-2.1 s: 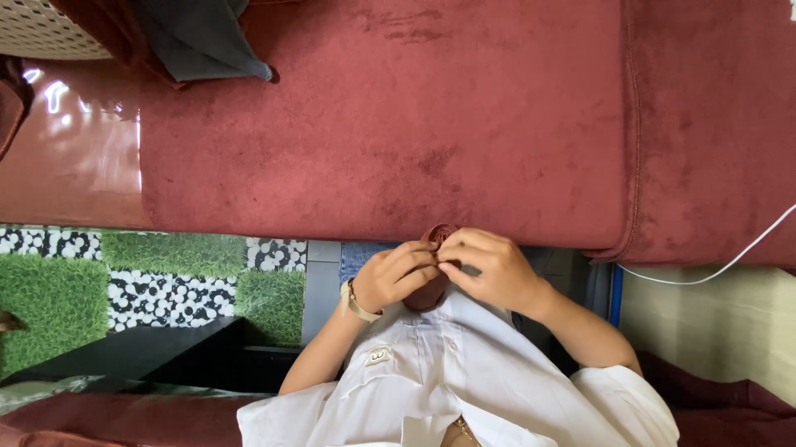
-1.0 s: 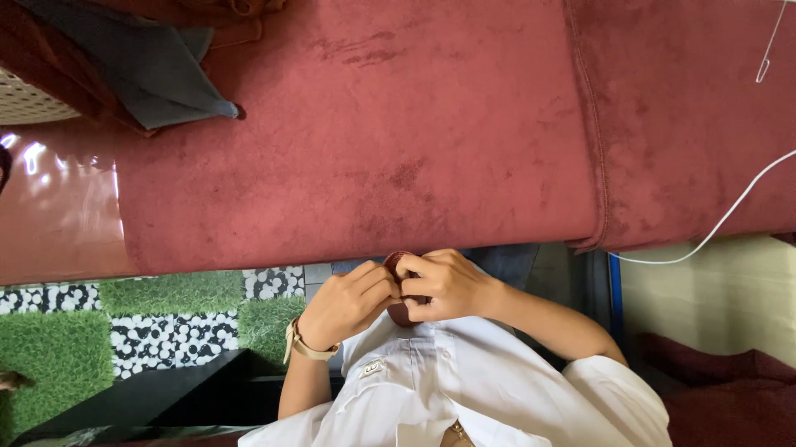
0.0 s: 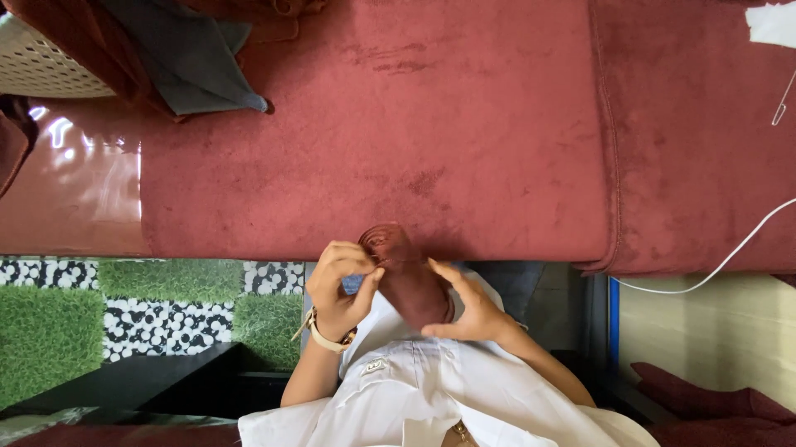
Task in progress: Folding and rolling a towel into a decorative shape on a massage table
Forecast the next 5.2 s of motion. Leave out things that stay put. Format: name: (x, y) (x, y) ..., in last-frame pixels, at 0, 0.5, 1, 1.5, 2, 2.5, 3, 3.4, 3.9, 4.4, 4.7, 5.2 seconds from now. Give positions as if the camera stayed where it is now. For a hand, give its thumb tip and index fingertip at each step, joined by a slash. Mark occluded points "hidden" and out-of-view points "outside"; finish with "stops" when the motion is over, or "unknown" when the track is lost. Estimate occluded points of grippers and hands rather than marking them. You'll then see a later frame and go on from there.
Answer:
rolled maroon towel: (405, 276) (423, 249) (422, 240) (430, 247) (455, 278) (451, 292) (463, 303) (413, 296) (411, 286) (410, 281) (420, 307) (426, 284)
left hand: (381, 263)/(373, 269) (399, 270)/(391, 269) (402, 259)/(400, 267) (438, 279)/(415, 284) (430, 272)/(415, 238) (415, 285)/(413, 234) (394, 264)/(388, 247) (422, 241)/(420, 244) (406, 230)/(408, 226) (419, 254)/(421, 265) (409, 283)/(410, 300) (416, 289)/(422, 261)
right hand: (424, 333)/(432, 262) (433, 275)/(450, 241) (444, 258)/(466, 215) (452, 299)/(428, 224) (476, 261)/(446, 232) (456, 269)/(441, 251) (436, 283)/(430, 267) (421, 327)/(408, 272) (403, 316)/(412, 273) (402, 302)/(420, 274) (406, 313)/(422, 290) (413, 282)/(426, 261)

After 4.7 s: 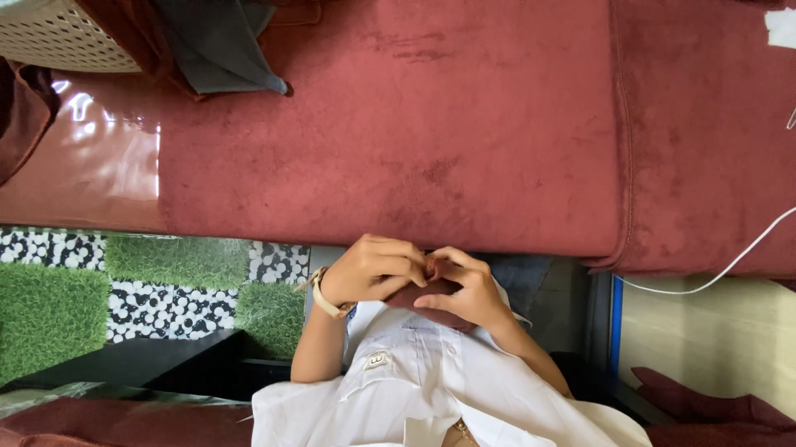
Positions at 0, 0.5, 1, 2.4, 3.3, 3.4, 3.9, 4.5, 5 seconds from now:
rolled maroon towel: (429, 296) (435, 274) (435, 294) (440, 295) (457, 296) (458, 297) (455, 290) (455, 283) (443, 302)
left hand: (421, 270)/(420, 287) (426, 278)/(433, 250) (446, 271)/(445, 241) (450, 266)/(440, 256) (471, 287)/(474, 286) (476, 289)/(480, 288) (467, 273)/(469, 275) (458, 271)/(468, 268) (445, 295)/(459, 287)
right hand: (413, 303)/(430, 281) (422, 272)/(435, 252) (449, 260)/(472, 232) (471, 271)/(461, 274) (478, 273)/(477, 271) (480, 276)/(479, 275) (475, 264)/(474, 266) (475, 259)/(479, 260) (463, 292)/(468, 282)

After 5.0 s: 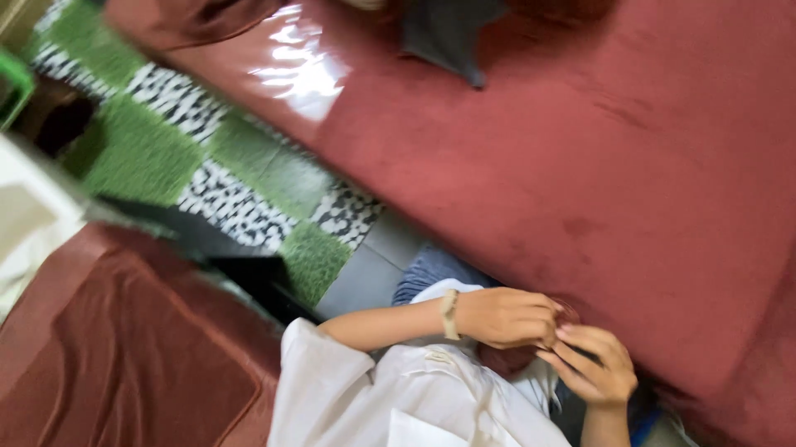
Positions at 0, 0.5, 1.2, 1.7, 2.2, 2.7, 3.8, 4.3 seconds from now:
rolled maroon towel: (522, 348) (513, 343) (514, 347) (512, 342) (509, 327) (551, 299) outside outside
left hand: (539, 345)/(549, 344) (544, 342)/(556, 338) (556, 339)/(558, 340) (552, 340)/(551, 334) (555, 299)/(562, 303) (535, 239)/(532, 240) (512, 193)/(509, 186) (524, 100)/(525, 90)
right hand: (541, 349)/(554, 344) (562, 338)/(565, 330) (572, 344)/(568, 345) (554, 350)/(561, 341) (557, 327)/(580, 290) (569, 362)/(591, 306) outside outside

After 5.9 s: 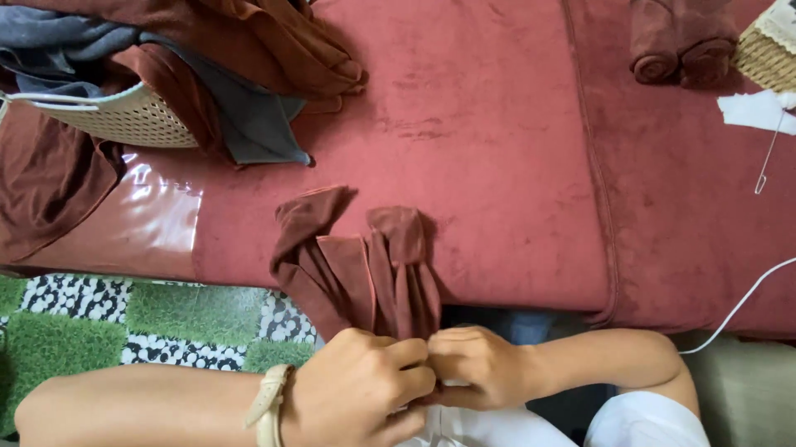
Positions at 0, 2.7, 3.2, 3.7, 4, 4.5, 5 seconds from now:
maroon towel with orange stitching: (367, 273) hidden (468, 204) (450, 204) (475, 194) (471, 199) (512, 209)

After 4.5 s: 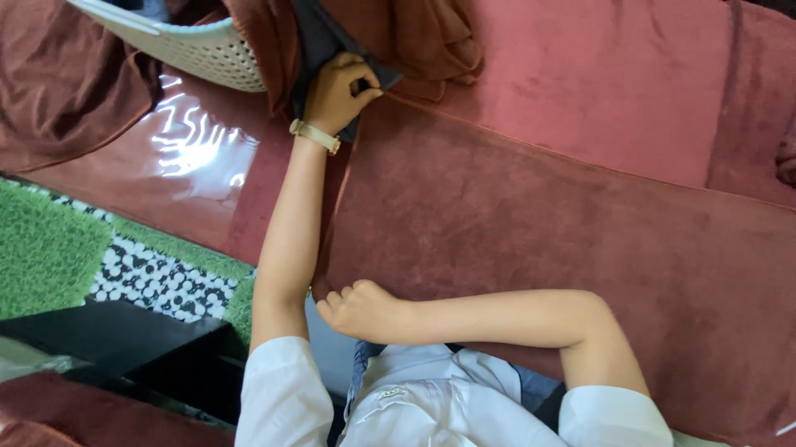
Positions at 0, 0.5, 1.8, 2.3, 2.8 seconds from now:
maroon towel with orange stitching: (553, 255) (588, 273) (596, 252) (594, 248) (577, 258)
left hand: (380, 91)/(376, 88) (367, 93)/(365, 84) (370, 85)/(371, 82) (372, 83)/(365, 78) (368, 84)/(360, 80)
right hand: (344, 302)/(342, 313) (551, 194)/(547, 182) (596, 170)/(588, 137) (595, 175)/(581, 156) (546, 309)/(562, 295)

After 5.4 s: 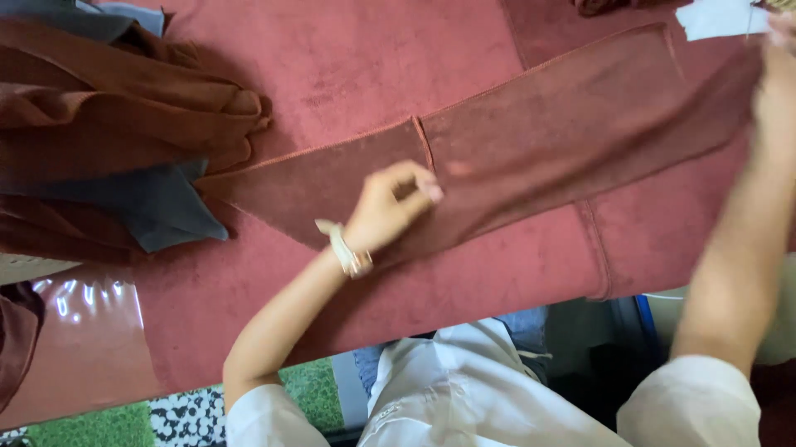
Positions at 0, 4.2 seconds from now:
maroon towel with orange stitching: (498, 155) (408, 195)
left hand: (439, 192)/(434, 192) (503, 247)/(500, 233)

